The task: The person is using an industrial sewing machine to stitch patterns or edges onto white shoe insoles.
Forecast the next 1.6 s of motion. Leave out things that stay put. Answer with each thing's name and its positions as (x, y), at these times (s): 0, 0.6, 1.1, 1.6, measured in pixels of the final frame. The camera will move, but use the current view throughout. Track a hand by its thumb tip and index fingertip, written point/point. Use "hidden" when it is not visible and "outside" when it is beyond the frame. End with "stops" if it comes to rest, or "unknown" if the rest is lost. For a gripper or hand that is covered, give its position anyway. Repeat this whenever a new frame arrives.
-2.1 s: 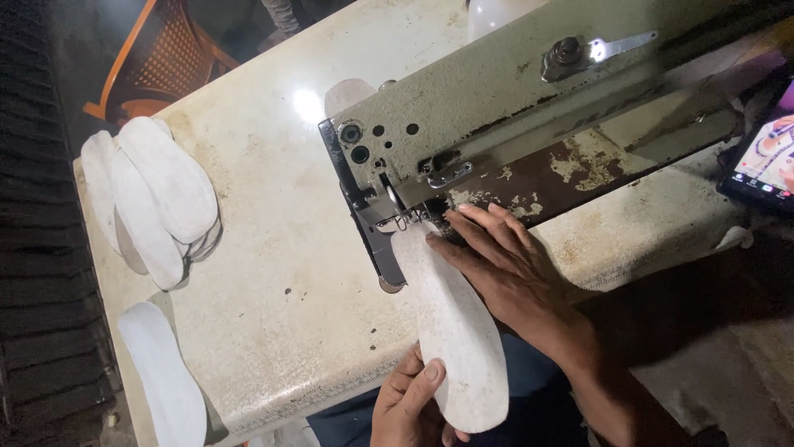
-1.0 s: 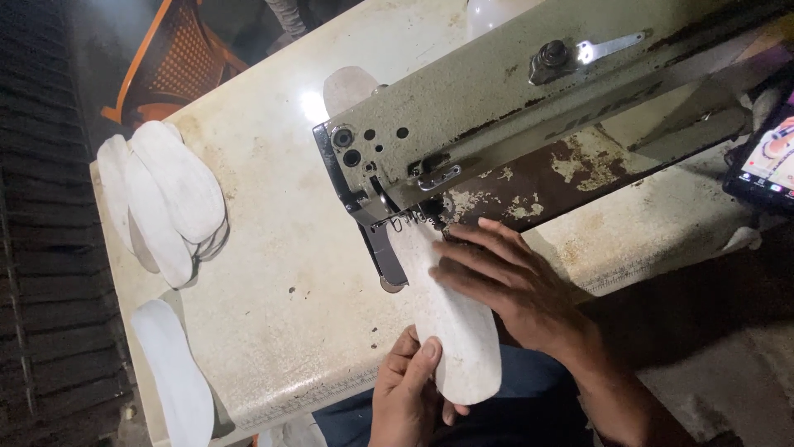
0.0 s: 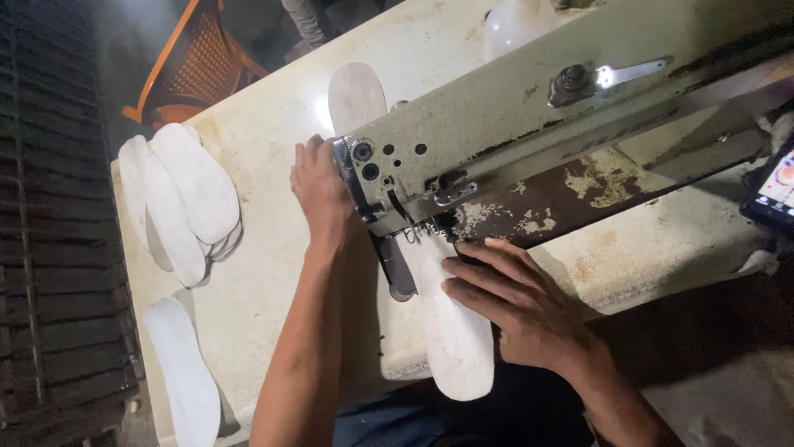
dirty off-white insole: (357, 102) (180, 176) (187, 192) (187, 192)
white insole: (447, 298) (443, 287) (441, 279) (429, 274)
left hand: (329, 174)/(334, 147) (169, 211)/(155, 207) (62, 375)/(51, 367) unknown
right hand: (479, 298)/(445, 285) (450, 320)/(446, 287) (449, 324)/(442, 279) (459, 297)/(440, 282)

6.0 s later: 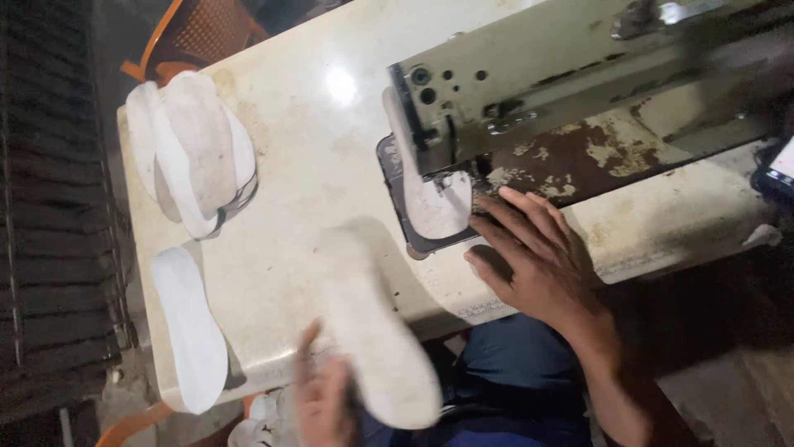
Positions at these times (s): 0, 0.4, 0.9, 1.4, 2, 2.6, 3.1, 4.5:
white insole: (428, 186) (441, 203) (440, 202) (441, 198) (413, 50) (413, 50) (413, 50) (395, 48)
smudged white insole: (376, 335) (452, 347) (470, 337) (476, 319) (482, 313) (484, 305) (477, 292) (475, 264)
left hand: (340, 379)/(327, 351) (425, 376)/(425, 346) (442, 365)/(444, 333) (444, 353)/(442, 321) (451, 346)/(448, 310) (453, 337)/(449, 302) (447, 323)/(441, 288) (379, 120)/(368, 105)
right hand: (471, 257)/(469, 219) (479, 247)/(477, 221) (485, 241)/(475, 219) (496, 241)/(476, 220) (506, 242)/(476, 224) (501, 238)/(476, 222) (503, 241)/(479, 223) (499, 253)/(477, 242)

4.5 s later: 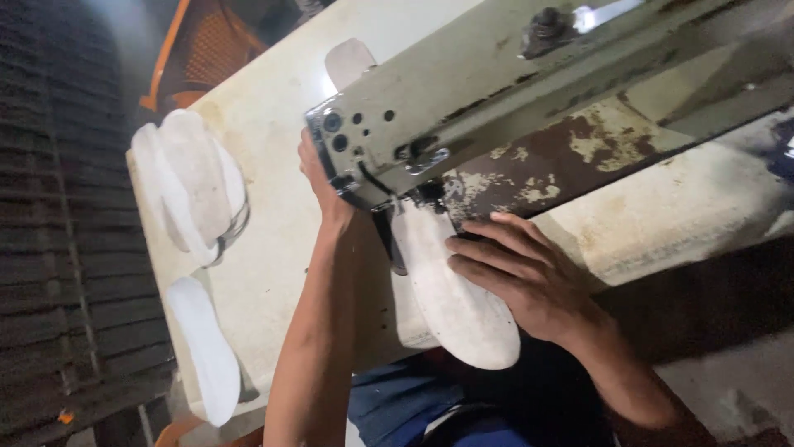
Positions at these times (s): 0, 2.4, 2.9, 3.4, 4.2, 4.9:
white insole: (351, 65) (210, 162) stops
smudged white insole: (449, 283) (412, 245) (421, 246) (426, 243) (425, 240) (422, 236)
white insole: hidden hidden (366, 373) (424, 372) (456, 380) (466, 363)
right hand: (474, 270)/(450, 260) (486, 277)/(433, 271) (479, 278)/(449, 261) (482, 272)/(468, 270) (479, 265)/(465, 261) (469, 266)/(457, 253)

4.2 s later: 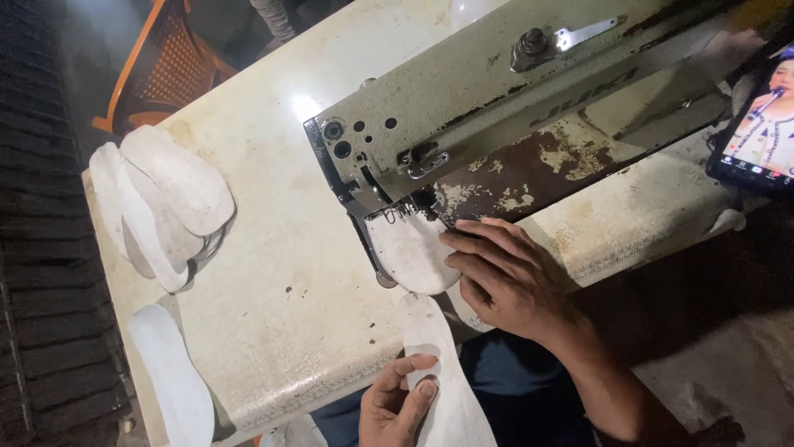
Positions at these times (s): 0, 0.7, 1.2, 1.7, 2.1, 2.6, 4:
smudged white insole: (412, 246) (409, 242) (406, 241) (407, 237) (405, 235) (404, 230) (337, 63)
white insole: (444, 387) (455, 369) (454, 363) (461, 343) (467, 343) (463, 331) (446, 299)
left hand: (431, 379)/(432, 360) (438, 349)/(441, 331) (422, 331)/(423, 309) (467, 380)/(447, 334) (468, 382)/(474, 366) (457, 365)/(463, 352) (443, 336)/(446, 318)
right hand: (464, 268)/(451, 264) (455, 269)/(442, 257) (451, 286)/(425, 267) (450, 274)/(431, 258) (460, 263)/(436, 249) (463, 263)/(435, 246) (458, 268)/(433, 258)

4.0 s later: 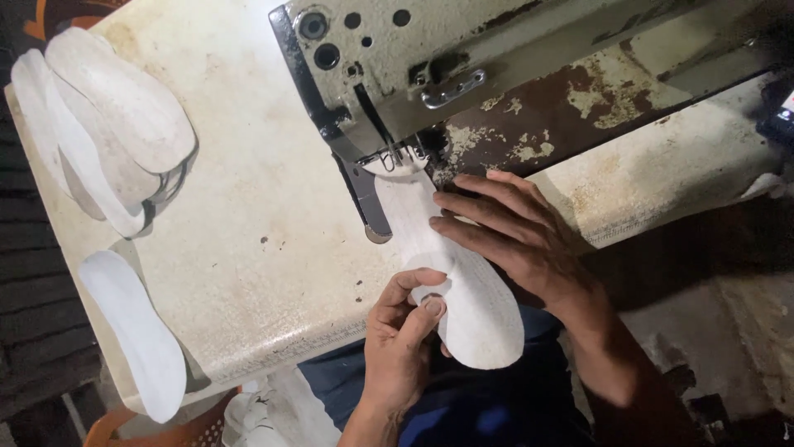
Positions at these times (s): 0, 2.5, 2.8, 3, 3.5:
smudged white insole: (395, 164) (395, 164) (395, 164) (395, 164) outside
white insole: (447, 261) (427, 216) (428, 214) (435, 208) (430, 200)
right hand: (463, 227)/(435, 214) (491, 230)/(451, 220) (492, 227)/(454, 214) (498, 229)/(461, 210) (487, 220)/(459, 202)

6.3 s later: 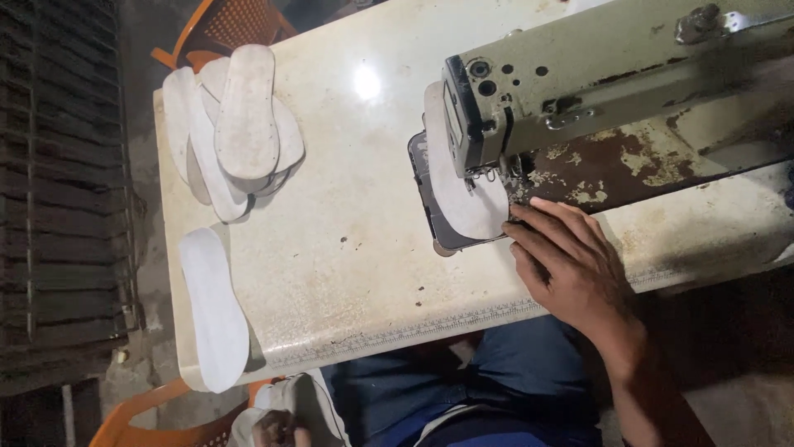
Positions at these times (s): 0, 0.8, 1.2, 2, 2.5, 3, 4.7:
white insole: (462, 184) (479, 193) (479, 193) (479, 193) (479, 193) (448, 54) (251, 112)
white insole: hidden (507, 314) (513, 303) (515, 285) (515, 270) (508, 266) (492, 248)
left hand: (299, 429)/(306, 439) (473, 284)/(473, 270) (521, 362)/(526, 343) (510, 324)/(508, 303) (409, 230)/(408, 217) (417, 114)/(407, 107) (172, 168)/(161, 153)
right hand: (515, 250)/(504, 225) (513, 268)/(502, 246) (522, 250)/(509, 232) (525, 261)/(505, 233) (527, 260)/(499, 242) (534, 258)/(500, 234) (518, 271)/(500, 248)

